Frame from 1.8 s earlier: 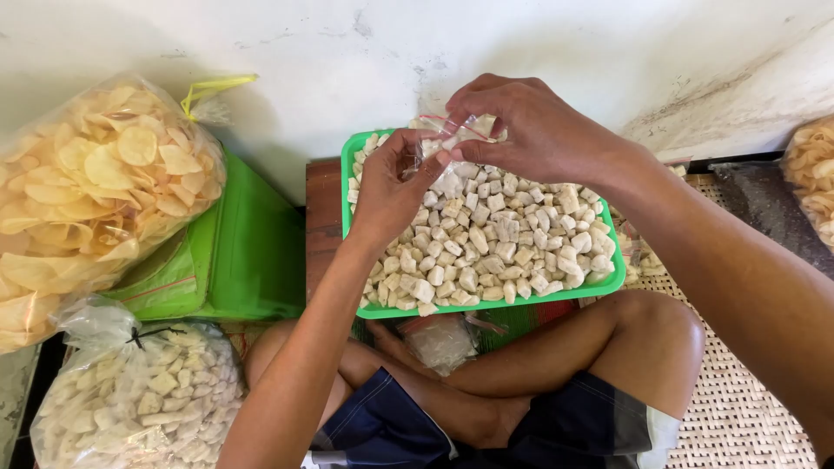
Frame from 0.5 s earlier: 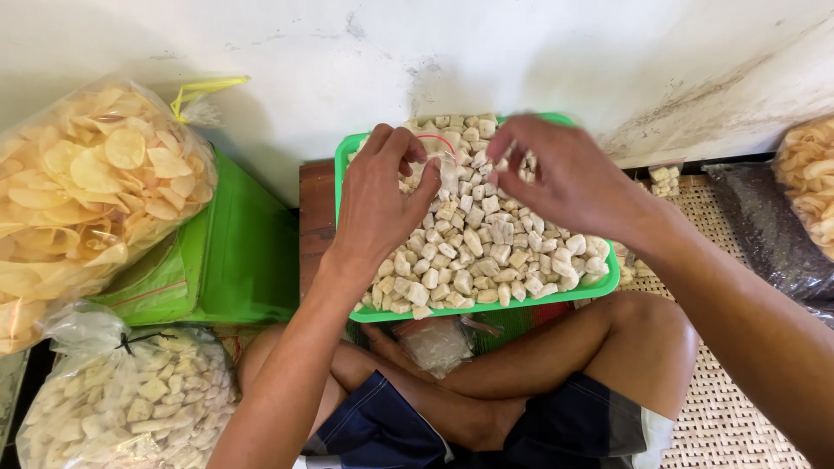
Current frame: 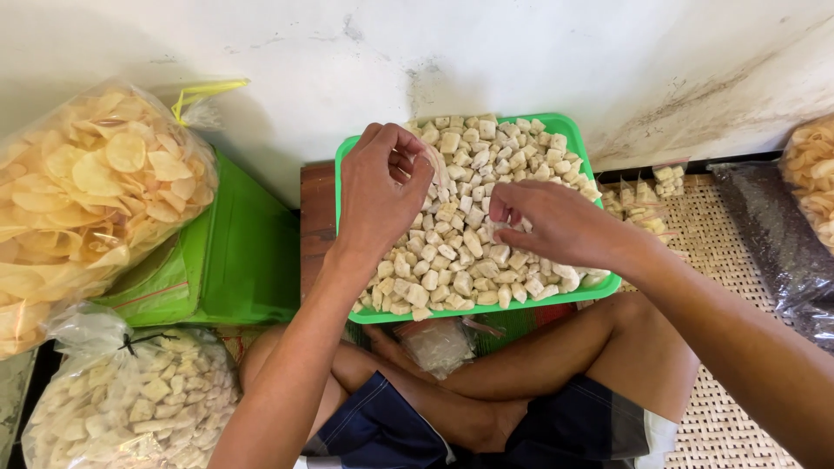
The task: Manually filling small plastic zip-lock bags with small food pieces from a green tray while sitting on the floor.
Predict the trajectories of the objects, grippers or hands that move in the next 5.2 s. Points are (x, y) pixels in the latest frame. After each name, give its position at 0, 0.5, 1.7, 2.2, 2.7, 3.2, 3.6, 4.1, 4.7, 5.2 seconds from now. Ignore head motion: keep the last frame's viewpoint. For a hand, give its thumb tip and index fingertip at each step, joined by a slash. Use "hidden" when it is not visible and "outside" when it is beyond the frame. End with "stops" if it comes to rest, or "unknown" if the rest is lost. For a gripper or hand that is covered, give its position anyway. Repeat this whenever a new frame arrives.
small clear zip-lock bag with red seal: (435, 169) (430, 160) (444, 171) (434, 164) (439, 159) (443, 157) (432, 159) (433, 150) (432, 163) (435, 161)
small pale food cube: (499, 225) (432, 149) hidden hidden hidden hidden hidden hidden hidden hidden
left hand: (423, 160)/(417, 157) (431, 174)/(429, 161) (435, 142)/(430, 144) (424, 138)/(411, 133) (421, 140)/(406, 127) (427, 148)/(431, 136) (403, 129)/(412, 131) (412, 128)/(415, 114) (419, 137)/(426, 133) (421, 150)/(411, 147)
right hand: (506, 234)/(504, 219) (436, 155)/(449, 137) (448, 134)/(466, 127) (442, 168)/(442, 141) (460, 133)/(458, 130) (446, 128)/(455, 132) (445, 147)/(437, 138) (448, 131)/(439, 135) (456, 154)/(443, 170) (453, 139)/(443, 141)

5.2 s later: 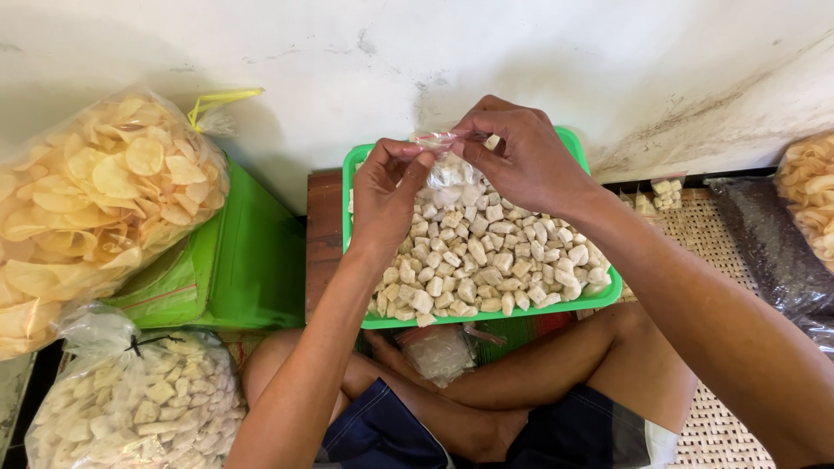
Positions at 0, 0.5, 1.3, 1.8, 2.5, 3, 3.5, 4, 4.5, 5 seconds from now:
small clear zip-lock bag with red seal: (446, 165) (449, 157) (453, 173) (420, 175) (433, 179) (436, 181) (429, 186) (439, 172) (437, 165) (441, 170)
small pale food cube: hidden hidden hidden (451, 215) (435, 162) (438, 168) hidden hidden hidden hidden
left hand: (432, 155)/(423, 152) (447, 178)/(426, 143) (445, 151)/(429, 171) (410, 173)/(411, 162) (432, 183)/(439, 162) (419, 174)/(411, 147) (426, 159)/(406, 150) (426, 150)/(408, 138) (429, 169)/(417, 158) (436, 167)/(425, 157)
right hand: (464, 145)/(455, 146) (466, 143)/(463, 143) (470, 150)/(458, 155) (461, 226)/(460, 210) (450, 163)/(445, 152) (452, 168)/(451, 159) (452, 171)/(434, 165) (459, 166)/(452, 167) (458, 173)/(462, 172) (462, 153)/(455, 153)

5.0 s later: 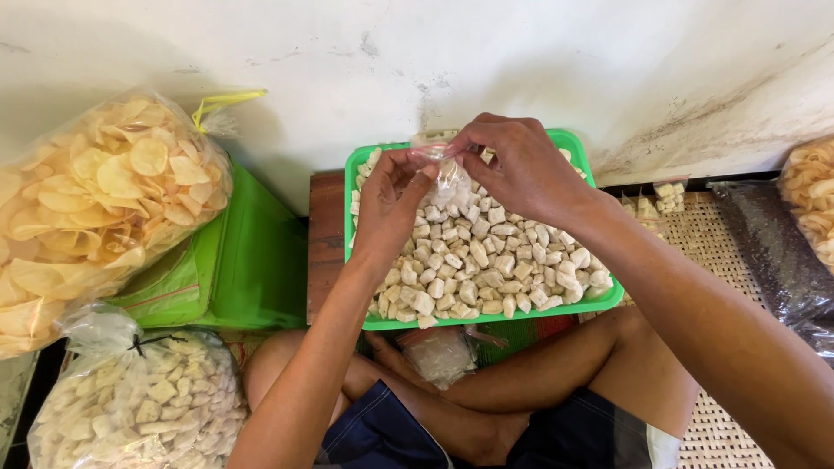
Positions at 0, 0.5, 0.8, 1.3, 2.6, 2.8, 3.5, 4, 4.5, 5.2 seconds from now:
small clear zip-lock bag with red seal: (444, 173) (443, 176) (442, 188) (434, 181) (444, 193) (442, 191) (438, 183) (441, 189) (444, 187) (452, 187)
small pale food cube: hidden hidden hidden (497, 217) (436, 170) (439, 174) (434, 171) (424, 174) (431, 176) hidden
left hand: (439, 170)/(428, 160) (438, 177)/(433, 170) (435, 180)/(420, 182) (423, 182)/(411, 179) (427, 183)/(426, 183) (425, 180)/(423, 179) (429, 194)/(426, 174) (436, 186)/(435, 176) (438, 191)/(432, 175) (434, 180)/(426, 176)
right hand: (465, 157)/(458, 157) (462, 168)/(451, 157) (496, 162)/(488, 152) (508, 222)/(505, 210) (447, 169)/(443, 168) (451, 180)/(443, 172) (455, 169)/(454, 157) (446, 166)/(440, 168) (451, 153)/(446, 158) (458, 128)/(454, 165)

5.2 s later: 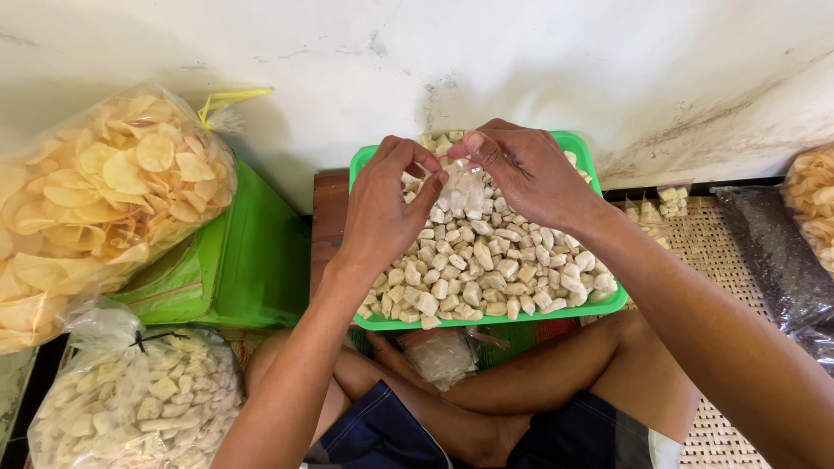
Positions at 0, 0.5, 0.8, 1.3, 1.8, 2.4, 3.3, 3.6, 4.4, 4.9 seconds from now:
small clear zip-lock bag with red seal: (460, 186) (451, 202) (465, 199) (455, 180) (448, 171) (472, 198) (458, 201) (458, 207) (469, 190) (467, 189)
small pale food cube: hidden hidden hidden hidden (518, 195) (471, 179) hidden hidden hidden hidden
left hand: (442, 178)/(434, 174) (450, 167)/(436, 169) (452, 188)/(442, 188) (443, 177)/(429, 183) (434, 172)/(427, 177) (454, 196)/(448, 194) (449, 192)/(448, 186) (453, 180)/(450, 178) (460, 165)/(457, 164) (463, 164)/(457, 151)
right hand: (469, 127)/(462, 164) (466, 180)/(465, 187) (475, 167)/(469, 179) (523, 160)/(519, 152) (525, 202)/(525, 193) (493, 176)/(468, 172) (472, 172)/(468, 177) (472, 183)/(454, 163) (471, 167)/(478, 167) (484, 172)/(488, 171)

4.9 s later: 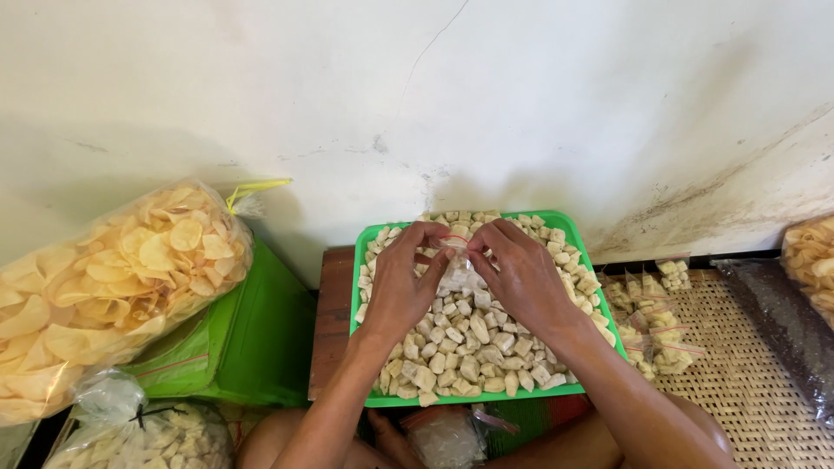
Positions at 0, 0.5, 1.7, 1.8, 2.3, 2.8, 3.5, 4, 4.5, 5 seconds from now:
left hand: (452, 247)/(447, 236) (458, 248)/(458, 255) (448, 261)/(445, 257) (447, 259)/(446, 255) (442, 263)/(444, 259) (443, 260)/(448, 251) (439, 254)/(447, 248) (436, 253)/(437, 239) (427, 252)/(431, 238) (428, 251)/(431, 234)
right hand: (472, 253)/(476, 252) (478, 248)/(483, 252) (478, 255)/(472, 245) (475, 259)/(471, 249) (480, 267)/(477, 254) (477, 258)/(474, 249) (466, 263)/(455, 251) (467, 261)/(459, 258) (468, 263)/(462, 270) (467, 263)/(463, 273)

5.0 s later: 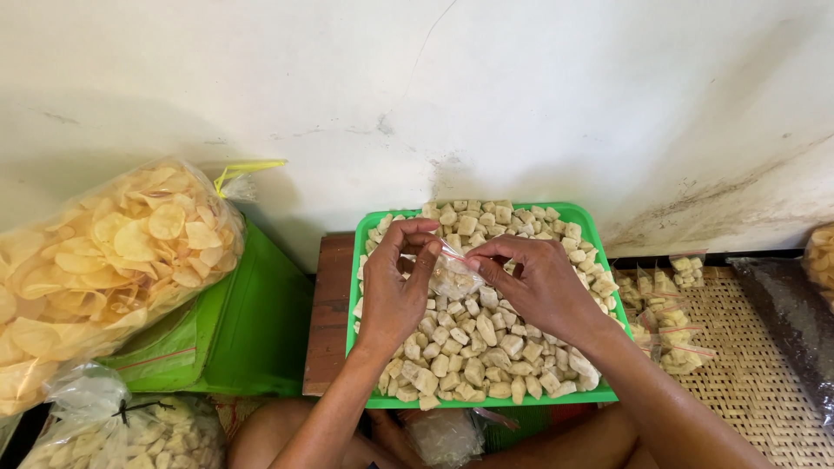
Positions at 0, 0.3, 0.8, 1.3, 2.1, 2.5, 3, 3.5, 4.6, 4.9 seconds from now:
small clear zip-lock bag with red seal: (452, 272) (453, 274) (466, 277) (466, 280) (462, 279) (460, 285) (456, 288) (457, 289) (456, 273) (460, 277)
left hand: (435, 242)/(438, 224) (442, 245)/(441, 227) (464, 259)/(445, 263) (466, 272)/(451, 267) (455, 262)/(449, 259) (440, 273)/(437, 268) (433, 280)/(434, 278) (445, 280)/(445, 273) (441, 257)/(440, 257) (448, 261)/(443, 257)

